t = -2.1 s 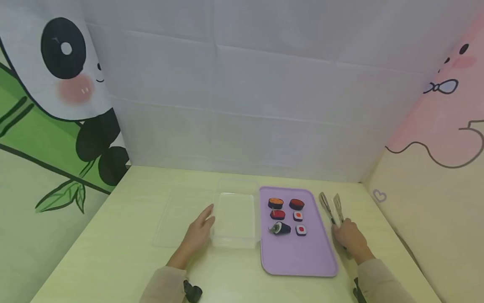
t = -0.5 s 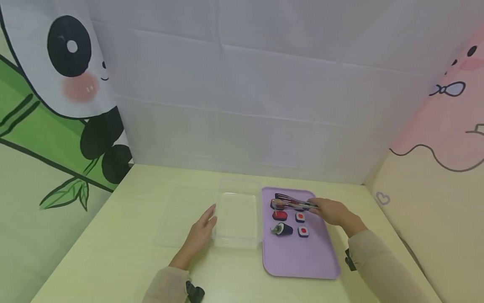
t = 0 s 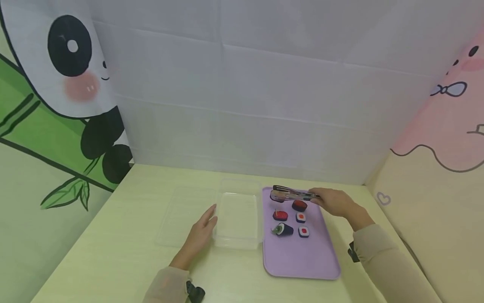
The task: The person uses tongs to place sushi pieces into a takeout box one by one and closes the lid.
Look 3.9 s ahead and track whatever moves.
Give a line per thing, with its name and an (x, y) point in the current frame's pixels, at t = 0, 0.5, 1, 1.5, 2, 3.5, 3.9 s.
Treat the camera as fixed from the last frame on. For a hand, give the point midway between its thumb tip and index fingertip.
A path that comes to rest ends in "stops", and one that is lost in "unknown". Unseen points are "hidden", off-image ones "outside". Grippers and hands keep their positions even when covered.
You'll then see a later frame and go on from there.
metal tongs: (302, 194) (269, 185) (252, 191) (253, 190) (293, 189) (297, 198) (281, 192)
orange-topped oval sushi: (278, 196) (247, 188) (231, 197) (232, 199) stops
red sushi with green garnish: (281, 215) (281, 215) (281, 215) (281, 215) (281, 215) (273, 198) (255, 192)
right hand: (303, 197) (272, 186) (252, 190) (254, 190) (295, 191) (302, 200) (285, 193)

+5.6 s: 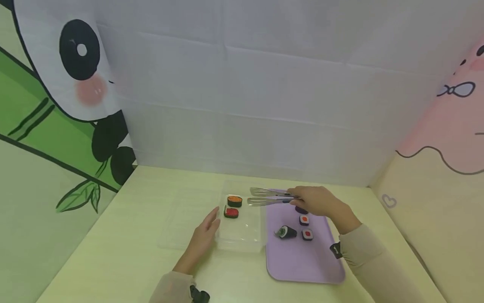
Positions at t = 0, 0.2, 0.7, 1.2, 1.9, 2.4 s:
metal tongs: (278, 197) (298, 201) (318, 222) (312, 229) (280, 207) (259, 210)
cone-shaped sushi hand roll: (287, 232) (287, 232) (287, 232) (287, 232) (255, 209) (236, 215)
right hand: (283, 198) (302, 203) (320, 222) (316, 228) (288, 208) (264, 210)

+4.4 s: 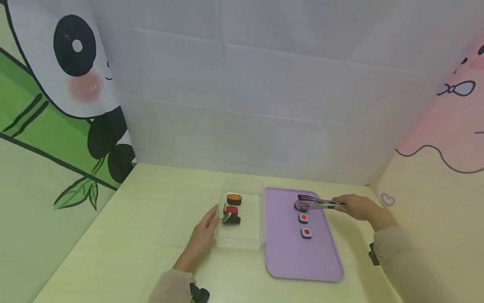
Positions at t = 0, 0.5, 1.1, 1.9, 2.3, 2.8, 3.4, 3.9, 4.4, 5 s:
metal tongs: (325, 204) (307, 190) (279, 186) (281, 186) (307, 192) (331, 213) (328, 212) (311, 196) (282, 197) (285, 198)
dark red-topped oval sushi: (302, 205) (284, 192) (258, 190) (256, 200) stops
square maki with orange center: (303, 218) (303, 218) (303, 218) (303, 218) (303, 218) (303, 218) (304, 216) (284, 198) (257, 201) (259, 206)
right hand: (326, 204) (312, 192) (282, 186) (284, 186) (312, 194) (333, 215) (330, 214) (314, 196) (287, 197) (289, 198)

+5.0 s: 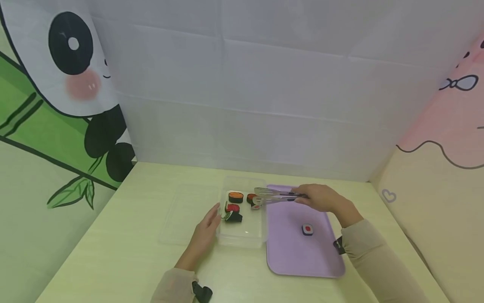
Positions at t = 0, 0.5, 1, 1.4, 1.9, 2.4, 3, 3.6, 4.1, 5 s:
metal tongs: (283, 196) (300, 193) (326, 213) (334, 225) (321, 216) (293, 206) (284, 206) (298, 201) (319, 194) (349, 218)
square maki with red center: (307, 230) (307, 230) (307, 230) (307, 229) (295, 215) (265, 205) (257, 212) (253, 220) stops
right hand: (287, 196) (305, 194) (329, 214) (335, 227) (325, 217) (297, 206) (288, 207) (300, 205) (319, 201) (342, 221)

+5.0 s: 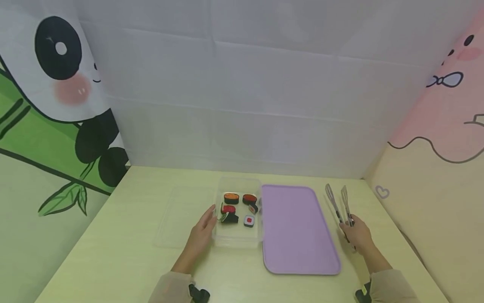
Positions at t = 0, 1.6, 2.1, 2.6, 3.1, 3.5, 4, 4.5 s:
metal tongs: (343, 215) (340, 215) (342, 226) stops
clear plastic lid: (181, 217) (181, 217) (181, 217) (181, 217) (181, 217) (181, 217) (184, 218) (171, 230)
left hand: (209, 210) (199, 208) (175, 206) (168, 208) (163, 208) (162, 210) (162, 214) (145, 219)
right hand: (337, 219) (328, 213) (255, 196) (205, 208) (187, 218) (186, 221) (188, 222) (181, 223)

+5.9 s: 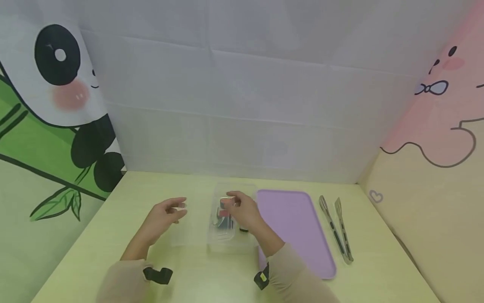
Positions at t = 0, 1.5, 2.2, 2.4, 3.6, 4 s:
clear plastic lid: (203, 210) (243, 185) (235, 199) (234, 206) (234, 214) (234, 215)
left hand: (180, 203) (209, 186) (207, 192) (207, 197) (210, 209) (210, 210)
right hand: (218, 199) (265, 188) (250, 193) (248, 198) (244, 211) (244, 212)

